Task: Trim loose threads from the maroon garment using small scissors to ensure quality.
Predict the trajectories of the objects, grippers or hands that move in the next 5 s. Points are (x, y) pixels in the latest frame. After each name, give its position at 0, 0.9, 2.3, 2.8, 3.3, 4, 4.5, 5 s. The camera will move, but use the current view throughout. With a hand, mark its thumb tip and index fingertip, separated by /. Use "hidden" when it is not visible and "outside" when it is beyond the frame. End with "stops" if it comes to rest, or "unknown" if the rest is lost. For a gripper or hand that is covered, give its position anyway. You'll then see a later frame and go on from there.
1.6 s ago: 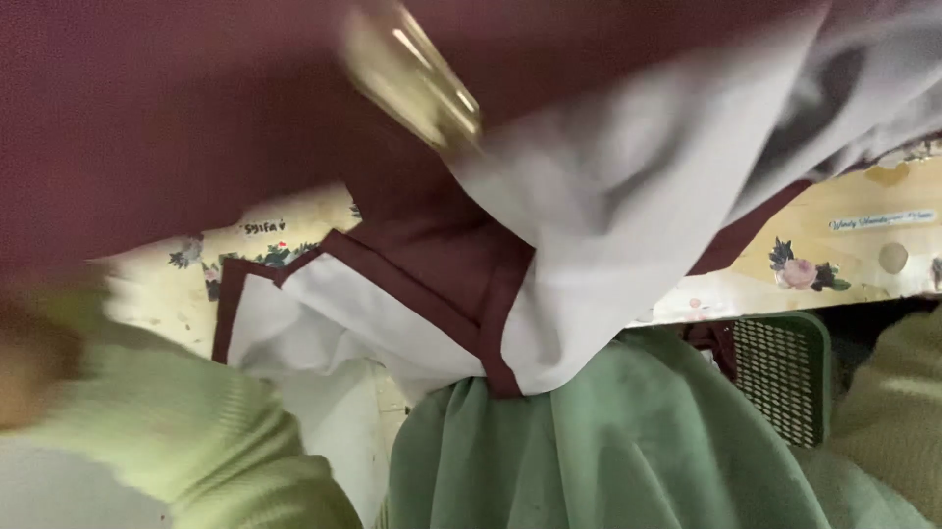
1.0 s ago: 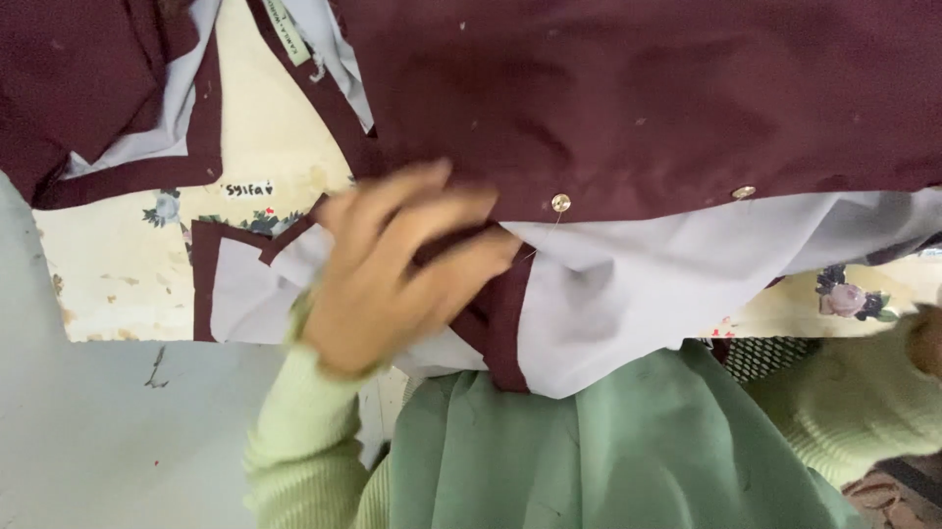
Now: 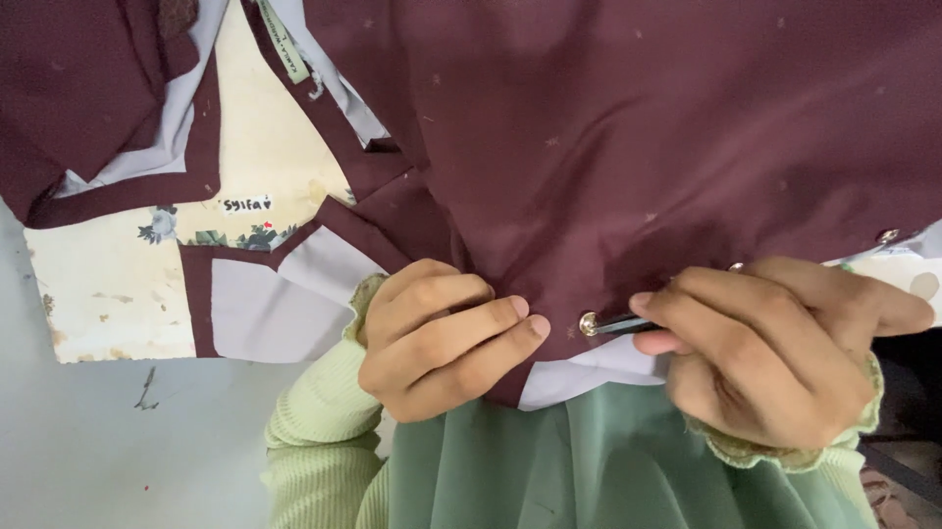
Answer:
maroon garment with gold buttons: (633, 169) (617, 170) (706, 175) (716, 180) (705, 182) (699, 172) (702, 175) (707, 175)
small green thread snips: (633, 322) hidden (833, 421) (817, 461) (875, 371) outside (751, 467) (772, 424)
left hand: (520, 308)/(535, 319) (524, 329)/(484, 337) (575, 339)/(569, 371) (597, 352)/(606, 374) (607, 340)/(610, 346) (623, 343)/(629, 340) (649, 356)/(657, 354) (639, 345)/(654, 340)

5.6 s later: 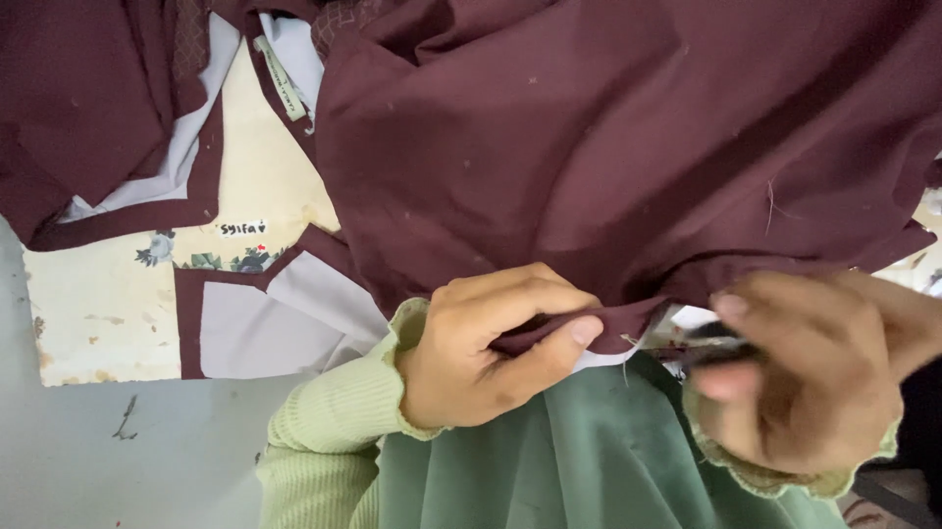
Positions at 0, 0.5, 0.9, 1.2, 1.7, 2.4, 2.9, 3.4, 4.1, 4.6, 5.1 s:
maroon garment with gold buttons: (611, 169) (609, 172) (609, 170) (617, 172) (603, 169) (616, 180) (596, 176) (586, 188) (629, 162) (711, 172) (672, 162)
small green thread snips: (714, 347) (698, 335) (728, 356) (708, 402) (835, 352) (738, 357) (729, 349) (713, 442) (719, 388) (803, 385) (882, 326)
left hand: (589, 326)/(595, 315) (588, 317)/(602, 314) (578, 303)/(595, 308) (591, 309)/(604, 309) (589, 299)/(603, 287) (593, 333)/(615, 306) (565, 351)/(584, 344) (528, 354)/(505, 378) (641, 330)/(652, 351) (621, 337)/(660, 357) (579, 274)/(583, 287)
right hand: (719, 368)/(728, 298) (679, 332)/(693, 316) (712, 368)/(723, 340) (621, 385)/(651, 351) (835, 306)/(833, 328) (692, 382)/(706, 354) (702, 329)/(665, 321) (659, 369)/(654, 363) (696, 346)/(719, 308) (745, 442)/(784, 335) (753, 314)/(783, 262)

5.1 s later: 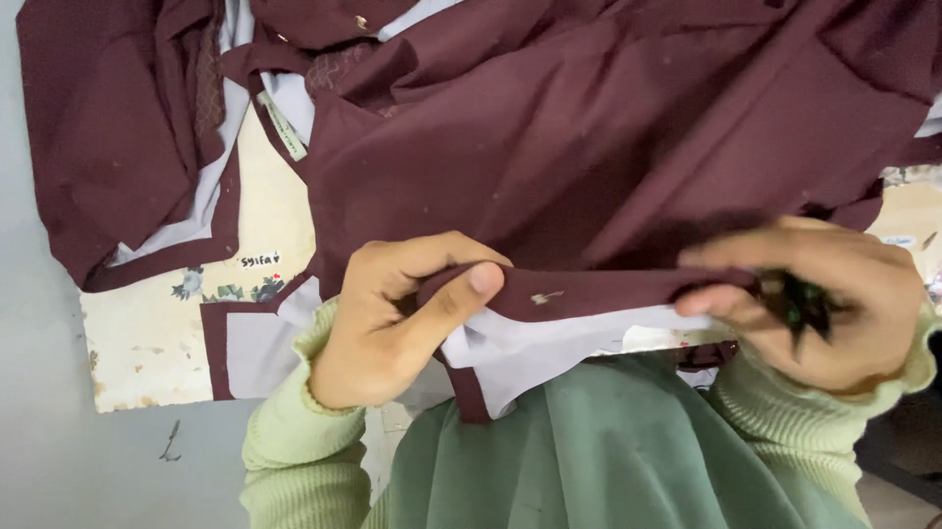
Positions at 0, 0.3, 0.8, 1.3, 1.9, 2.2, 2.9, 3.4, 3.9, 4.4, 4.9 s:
maroon garment with gold buttons: (581, 169) (580, 174) (553, 174) (555, 181) (573, 169) (571, 173) (581, 194) (573, 193) (571, 185) (570, 181) (550, 186)
small green thread snips: (798, 304) (696, 437) (805, 362) (655, 326) (665, 317) (744, 368) (639, 351) (718, 391) (716, 406) (711, 448) (654, 356)
left hand: (494, 273)/(511, 286) (539, 317)/(548, 315) (539, 333)/(554, 324) (540, 342)/(558, 332) (482, 321)/(508, 313) (481, 289)/(535, 205) (517, 354)/(503, 387) (520, 354)/(503, 389) (535, 389)/(565, 363) (575, 372)/(575, 372) (550, 359)/(563, 371)
right hand: (685, 302)/(706, 251) (610, 346)/(634, 330) (755, 378)/(794, 281) (642, 331)/(646, 298) (617, 338)/(616, 265) (671, 357)/(652, 304) (655, 336)/(654, 318) (623, 405)/(627, 359) (652, 416)/(660, 350) (626, 395)/(622, 370) (657, 349)/(663, 314)

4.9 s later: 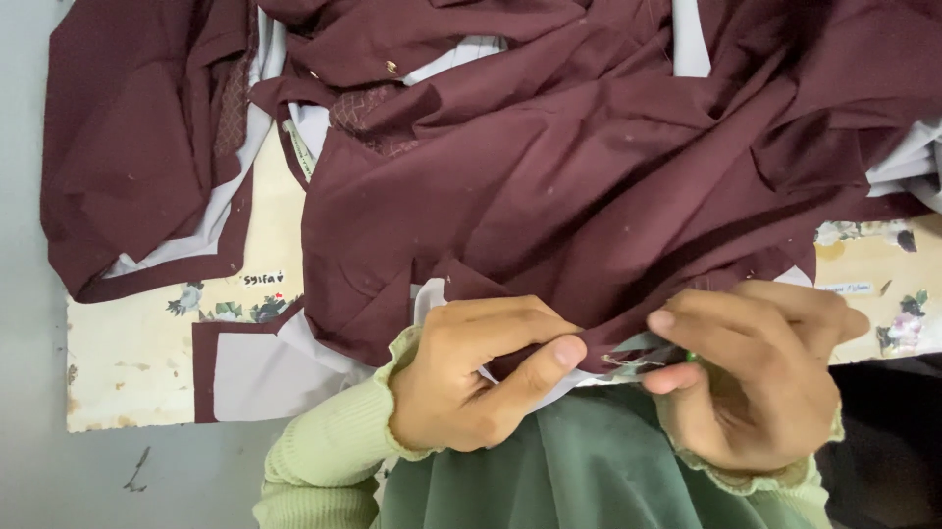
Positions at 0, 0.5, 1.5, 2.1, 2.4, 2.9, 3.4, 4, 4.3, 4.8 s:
maroon garment with gold buttons: (574, 198) (578, 193) (597, 195) (596, 190) (591, 185) (594, 192) (596, 195) (611, 195) (610, 204) (633, 198)
small green thread snips: (655, 356) (756, 343) (673, 363) (753, 434) (750, 363) (683, 351) (673, 343) (756, 326) (761, 372) (859, 473)
left hand: (573, 344)/(580, 361) (428, 249)/(460, 247) (547, 356)/(541, 382) (605, 349)/(612, 339) (601, 343)/(601, 337) (608, 344)/(606, 340) (614, 350)/(612, 348) (530, 324)/(546, 324) (650, 367)/(646, 292) (598, 339)/(576, 368)
right hand: (657, 349)/(662, 319) (678, 340)/(681, 295) (678, 370)/(661, 346) (637, 362)/(671, 343) (734, 397)/(734, 334) (700, 362)/(695, 328) (686, 341)/(669, 323) (660, 384)/(662, 318) (653, 383)/(655, 329) (731, 451)/(728, 415)

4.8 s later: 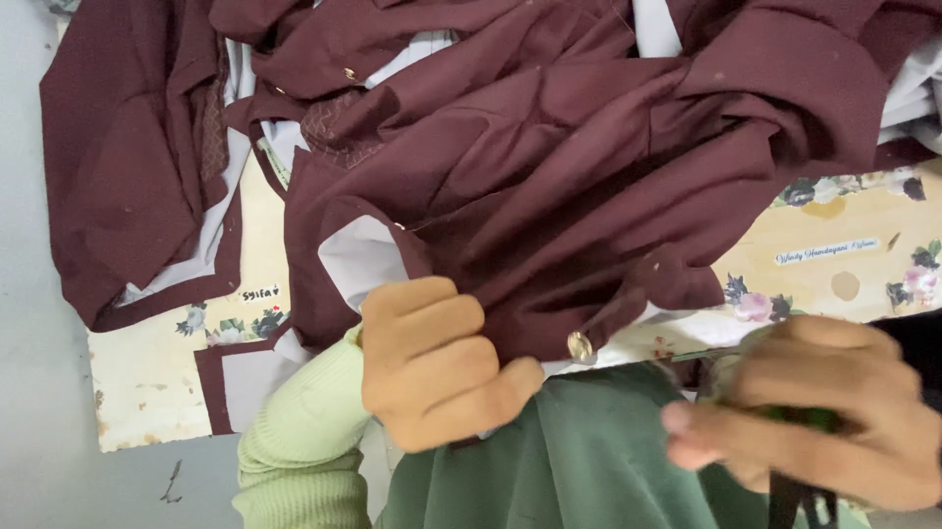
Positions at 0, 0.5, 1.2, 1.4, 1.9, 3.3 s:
maroon garment with gold buttons: (552, 191) (540, 191) (536, 199) (539, 198) (557, 188) (561, 172)
small green thread snips: (802, 456) (789, 436) (713, 422) (783, 311) (691, 345) (692, 311)
left hand: (527, 337)/(512, 367) (511, 350)/(499, 385) (548, 360)/(567, 349) (542, 290)/(552, 301) (552, 296)/(559, 302) (553, 315)/(520, 218)
right hand: (683, 438)/(668, 403) (781, 478)/(751, 372) (641, 420)/(644, 327) (652, 325)/(668, 284) (658, 394)/(688, 287) (643, 296)/(632, 286)

